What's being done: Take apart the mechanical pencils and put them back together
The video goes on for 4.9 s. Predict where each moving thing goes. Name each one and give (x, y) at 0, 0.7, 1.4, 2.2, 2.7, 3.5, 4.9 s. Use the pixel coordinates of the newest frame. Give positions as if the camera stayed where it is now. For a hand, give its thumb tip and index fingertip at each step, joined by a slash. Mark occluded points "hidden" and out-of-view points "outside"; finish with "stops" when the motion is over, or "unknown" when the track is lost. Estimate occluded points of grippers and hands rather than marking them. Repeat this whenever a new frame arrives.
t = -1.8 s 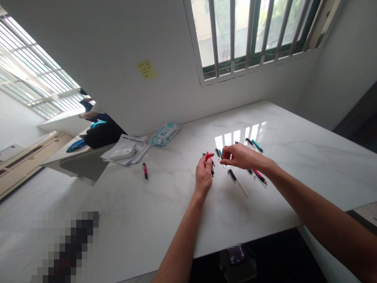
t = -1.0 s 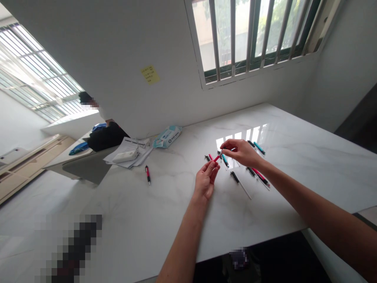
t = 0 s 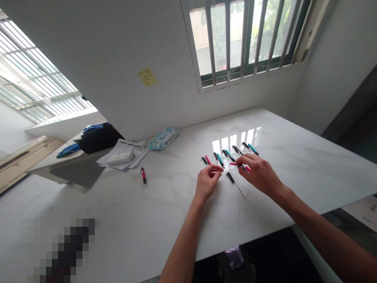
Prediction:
red pencil barrel with black end: (236, 164) (238, 179) stops
red mechanical pencil: (144, 176) (144, 176) (144, 176) (135, 179) (154, 171) (208, 163) (205, 167)
left hand: (223, 171)/(224, 171) (233, 187)/(236, 187) (234, 186)/(236, 183) (141, 183)/(134, 176) (147, 165)/(132, 160) (212, 169)/(208, 162) (206, 168)/(208, 173)
right hand: (240, 166)/(236, 167) (245, 188)/(239, 186) (242, 188)/(238, 187) (215, 152)/(213, 154) (214, 159)/(212, 160) (206, 162)/(217, 169) (207, 166)/(210, 169)

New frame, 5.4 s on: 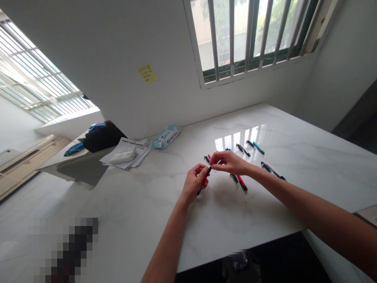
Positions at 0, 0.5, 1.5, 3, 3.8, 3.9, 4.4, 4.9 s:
red mechanical pencil: (204, 180) (202, 173) (202, 168) (207, 173) stops
black pencil grip: (209, 171) (206, 164) (206, 163) (211, 160) (211, 161) (211, 160) (211, 158) (215, 147)
small silver pencil tip: (211, 165) (213, 159) (215, 180) stops
right hand: (211, 167)/(211, 168) (213, 160)/(213, 158) (206, 172)/(222, 172) (210, 165)/(204, 156) (210, 167)/(204, 156) (209, 168)/(204, 158) (210, 167)/(206, 155) (217, 153)/(213, 139)

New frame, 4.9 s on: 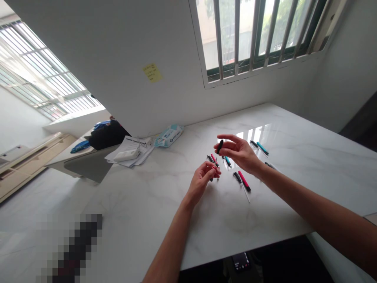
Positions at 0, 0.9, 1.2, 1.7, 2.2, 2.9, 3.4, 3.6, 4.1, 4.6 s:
red mechanical pencil: (211, 172) (202, 173) (203, 175) (200, 175) (200, 175) (204, 177) (208, 178) (208, 179) (209, 180) (200, 171)
black pencil grip: (219, 146) (221, 161) (222, 171) (221, 179) (221, 179) (222, 182) stops
thin white lead tube: hidden (203, 158) (203, 159) (198, 158) (199, 157) (204, 160) (208, 161) (209, 161) (213, 162) (208, 164)
left hand: (216, 169)/(216, 170) (202, 160)/(209, 162) (203, 160)/(210, 163) (200, 159)/(206, 162) (201, 159)/(206, 161) (207, 161)/(208, 172) (210, 164)/(211, 176) (210, 164)/(210, 177) (212, 165)/(215, 175) (213, 166)/(211, 165)
right hand: (221, 152)/(217, 138) (221, 166)/(215, 164) (222, 177)/(217, 174) (227, 184)/(214, 174) (224, 186)/(212, 175) (213, 168)/(210, 163) (210, 169)/(209, 165) (210, 169)/(209, 166) (213, 162)/(214, 163) (212, 165)/(211, 165)

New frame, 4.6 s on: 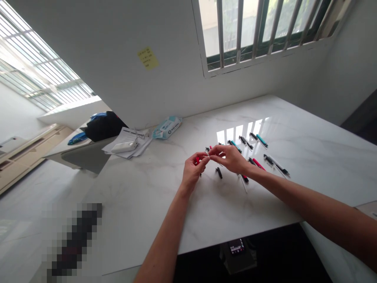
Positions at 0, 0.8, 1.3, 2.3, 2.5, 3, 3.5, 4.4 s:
red mechanical pencil: (198, 163) (190, 159) (193, 161) (194, 165) (193, 164) (193, 165) (206, 180) (205, 154)
thin white lead tube: (206, 156) (220, 161) (208, 179) (202, 189) (196, 193) (207, 199) (213, 198) (224, 194)
left hand: (211, 157)/(209, 156) (199, 158)/(197, 157) (198, 161)/(200, 160) (199, 163)/(200, 163) (197, 163)/(199, 163) (195, 164)/(200, 166) (206, 179)/(211, 182) (206, 155)/(214, 152)
right hand: (210, 156)/(209, 156) (216, 153)/(213, 155) (214, 159)/(212, 161) (202, 185)/(204, 188) (200, 187)/(203, 191) (211, 212)/(216, 218) (236, 197)/(234, 204) (221, 176)/(218, 172)

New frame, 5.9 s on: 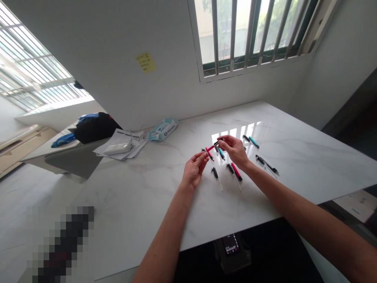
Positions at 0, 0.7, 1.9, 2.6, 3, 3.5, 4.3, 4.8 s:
red mechanical pencil: (211, 147) (213, 140) (222, 176) stops
black pencil grip: (204, 151) (204, 151) (204, 151) (204, 151) (204, 151) (204, 151) (203, 149) (191, 148)
left hand: (207, 154)/(205, 154) (207, 158)/(209, 156) (209, 171)/(209, 172) (216, 182)/(217, 179) (195, 147)/(195, 148) (195, 148)/(195, 150) (197, 150)/(196, 150) (195, 149)/(194, 148)
right hand: (219, 142)/(217, 140) (218, 143)/(220, 143) (223, 182)/(223, 182) (219, 157)/(216, 158) (206, 147)/(201, 144) (205, 150)/(200, 147) (203, 150)/(199, 147) (199, 146)/(197, 144)

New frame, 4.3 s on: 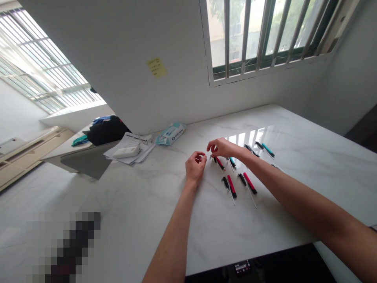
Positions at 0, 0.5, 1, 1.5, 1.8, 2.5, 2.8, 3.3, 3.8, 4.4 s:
black pencil grip: (213, 156) (200, 154) (200, 155) (200, 156) (199, 157) (200, 157) (199, 157) (200, 156) (194, 150) (194, 150)
small silver pencil tip: hidden (209, 152) (205, 152) (204, 153) (204, 153) (205, 153) (205, 153) (205, 154) (200, 154) (200, 154)
left hand: (206, 156)/(205, 157) (205, 155)/(203, 153) (203, 155)/(202, 153) (204, 155)/(202, 153) (204, 155)/(203, 153) (205, 155)/(203, 154) (205, 155)/(203, 154) (206, 155)/(202, 151) (198, 152)/(196, 150) (200, 152)/(197, 150)
right hand: (212, 157)/(208, 152) (208, 152)/(206, 149) (205, 151)/(203, 147) (205, 153)/(203, 149) (204, 152)/(203, 151) (205, 153)/(206, 154) (206, 152)/(207, 153) (206, 152)/(207, 155) (217, 154)/(213, 152) (221, 160)/(216, 157)

